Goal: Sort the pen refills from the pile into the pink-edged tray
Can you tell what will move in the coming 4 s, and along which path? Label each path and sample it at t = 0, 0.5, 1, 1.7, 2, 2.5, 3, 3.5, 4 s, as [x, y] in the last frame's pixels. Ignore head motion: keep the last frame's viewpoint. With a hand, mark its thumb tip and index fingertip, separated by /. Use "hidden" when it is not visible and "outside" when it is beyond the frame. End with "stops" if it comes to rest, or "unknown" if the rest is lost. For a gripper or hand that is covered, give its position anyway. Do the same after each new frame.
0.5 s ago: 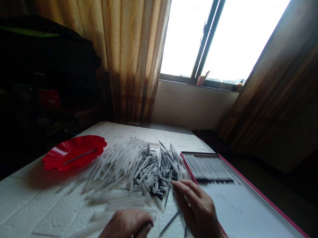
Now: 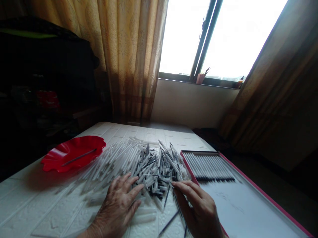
translucent pen barrel: hidden hidden [122, 184] [145, 197] [144, 202] [143, 202] [145, 206] [136, 212] [138, 214]
thin black pen refill: hidden [170, 184] [170, 183] [173, 192] [170, 194] [166, 194] [157, 201] [141, 209] hidden
left hand: [135, 197]/[145, 186] [134, 193]/[144, 179] [113, 187]/[120, 184] [137, 206]/[149, 197] [142, 213]/[155, 203] [141, 207]/[152, 196] [144, 213]/[155, 202] [143, 212]/[145, 204] [145, 213]/[147, 213]
right hand: [179, 190]/[172, 186] [178, 190]/[171, 186] [178, 190]/[171, 184] [201, 189]/[192, 186] [197, 188]/[190, 185] [195, 185]/[188, 184] [176, 194]/[170, 191] [154, 211]/[146, 198] [151, 214]/[147, 213]

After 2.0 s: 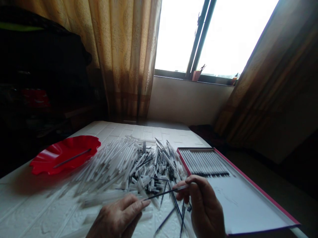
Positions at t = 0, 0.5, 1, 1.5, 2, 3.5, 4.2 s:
translucent pen barrel: [139, 202] [138, 201] [140, 206] [131, 212] [133, 214] [144, 201] [144, 203]
thin black pen refill: [165, 192] [162, 193] [152, 200] [136, 208] hidden hidden hidden
left hand: [137, 212]/[151, 202] [136, 206]/[147, 195] [139, 212]/[150, 200] [138, 211]/[140, 203] [140, 213]/[142, 212] [136, 214]/[145, 201] [138, 216]/[144, 204]
right hand: [192, 185]/[185, 182] [190, 182]/[184, 181] [171, 191]/[166, 189] [149, 210]/[141, 197] [147, 213]/[143, 212] [175, 182]/[167, 179] [180, 186]/[174, 186]

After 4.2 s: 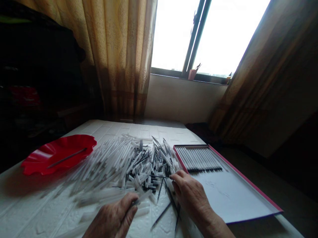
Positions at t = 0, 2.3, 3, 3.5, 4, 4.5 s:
translucent pen barrel: [141, 199] hidden [144, 209] [144, 209] [145, 211] [144, 208]
right hand: [176, 182]/[170, 182] [158, 204]/[156, 206] [157, 200]/[156, 206] [158, 196]/[161, 207] [156, 196]/[165, 215] [158, 204]/[158, 207]

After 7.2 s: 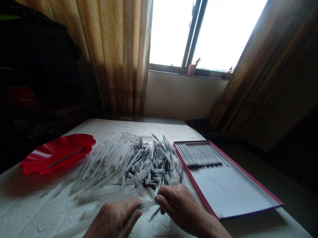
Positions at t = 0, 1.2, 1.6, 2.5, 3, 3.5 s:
translucent pen barrel: [143, 206] [138, 191] [133, 194] [136, 205] stops
left hand: [140, 212]/[144, 210] [132, 187]/[131, 188] [131, 189]/[136, 191] [141, 207]/[139, 220] [140, 209]/[140, 219] [141, 210]/[142, 218]
right hand: [156, 197]/[162, 211] [161, 191]/[164, 202] [148, 219]/[148, 218] [156, 194]/[157, 197] [162, 187]/[154, 173] [156, 185]/[160, 186]

